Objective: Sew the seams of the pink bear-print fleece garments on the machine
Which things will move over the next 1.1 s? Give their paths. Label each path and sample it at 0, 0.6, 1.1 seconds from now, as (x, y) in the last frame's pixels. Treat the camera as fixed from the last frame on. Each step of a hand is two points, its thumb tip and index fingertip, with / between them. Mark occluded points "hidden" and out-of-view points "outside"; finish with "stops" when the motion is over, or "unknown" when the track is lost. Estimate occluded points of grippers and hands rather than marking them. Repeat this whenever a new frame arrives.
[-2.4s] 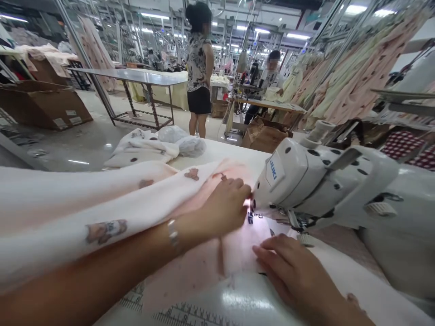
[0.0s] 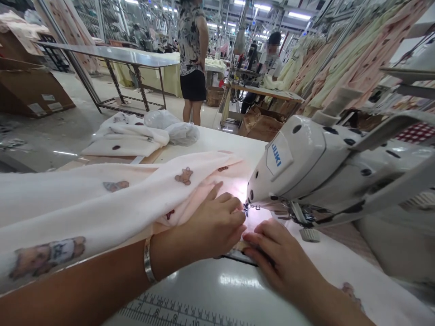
pink bear-print fleece garment: (160, 199) (157, 203) (148, 212)
left hand: (242, 227)/(238, 228) (250, 227)/(242, 232) (243, 236)/(238, 219)
right hand: (252, 250)/(242, 240) (266, 223)/(262, 215) (269, 227)/(264, 227)

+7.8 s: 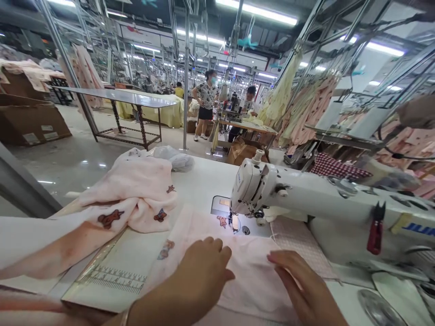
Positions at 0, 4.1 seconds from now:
pink bear-print fleece garment: (177, 240) (174, 254)
left hand: (226, 271)/(223, 265) (225, 245)/(228, 224)
right hand: (271, 262)/(259, 252) (248, 268)/(236, 267)

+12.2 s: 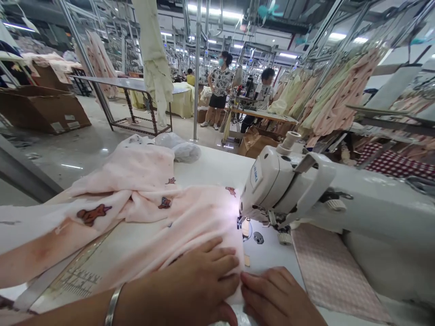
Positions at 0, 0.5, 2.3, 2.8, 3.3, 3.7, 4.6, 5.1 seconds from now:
pink bear-print fleece garment: (163, 231) (168, 215) hidden hidden (142, 228) (132, 276) (138, 247) (142, 246)
left hand: (242, 324)/(241, 283) (235, 250)/(233, 248) unknown

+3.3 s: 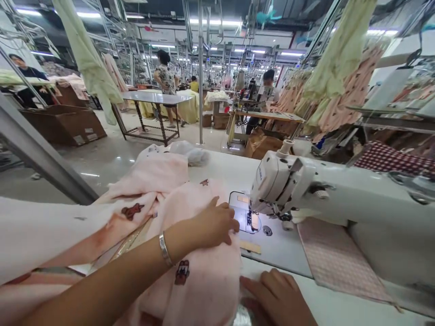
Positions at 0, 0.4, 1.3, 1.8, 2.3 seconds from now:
pink bear-print fleece garment: (170, 222) (171, 254) (170, 235) (172, 235) (186, 222)
left hand: (232, 238)/(234, 232) (224, 233)/(229, 234) (238, 236)/(236, 241) (241, 254)/(245, 241) (250, 237)/(251, 230)
right hand: (249, 294)/(241, 282) (242, 277)/(238, 284) (250, 316)/(238, 305) (255, 287)/(241, 286) (260, 263)/(249, 262)

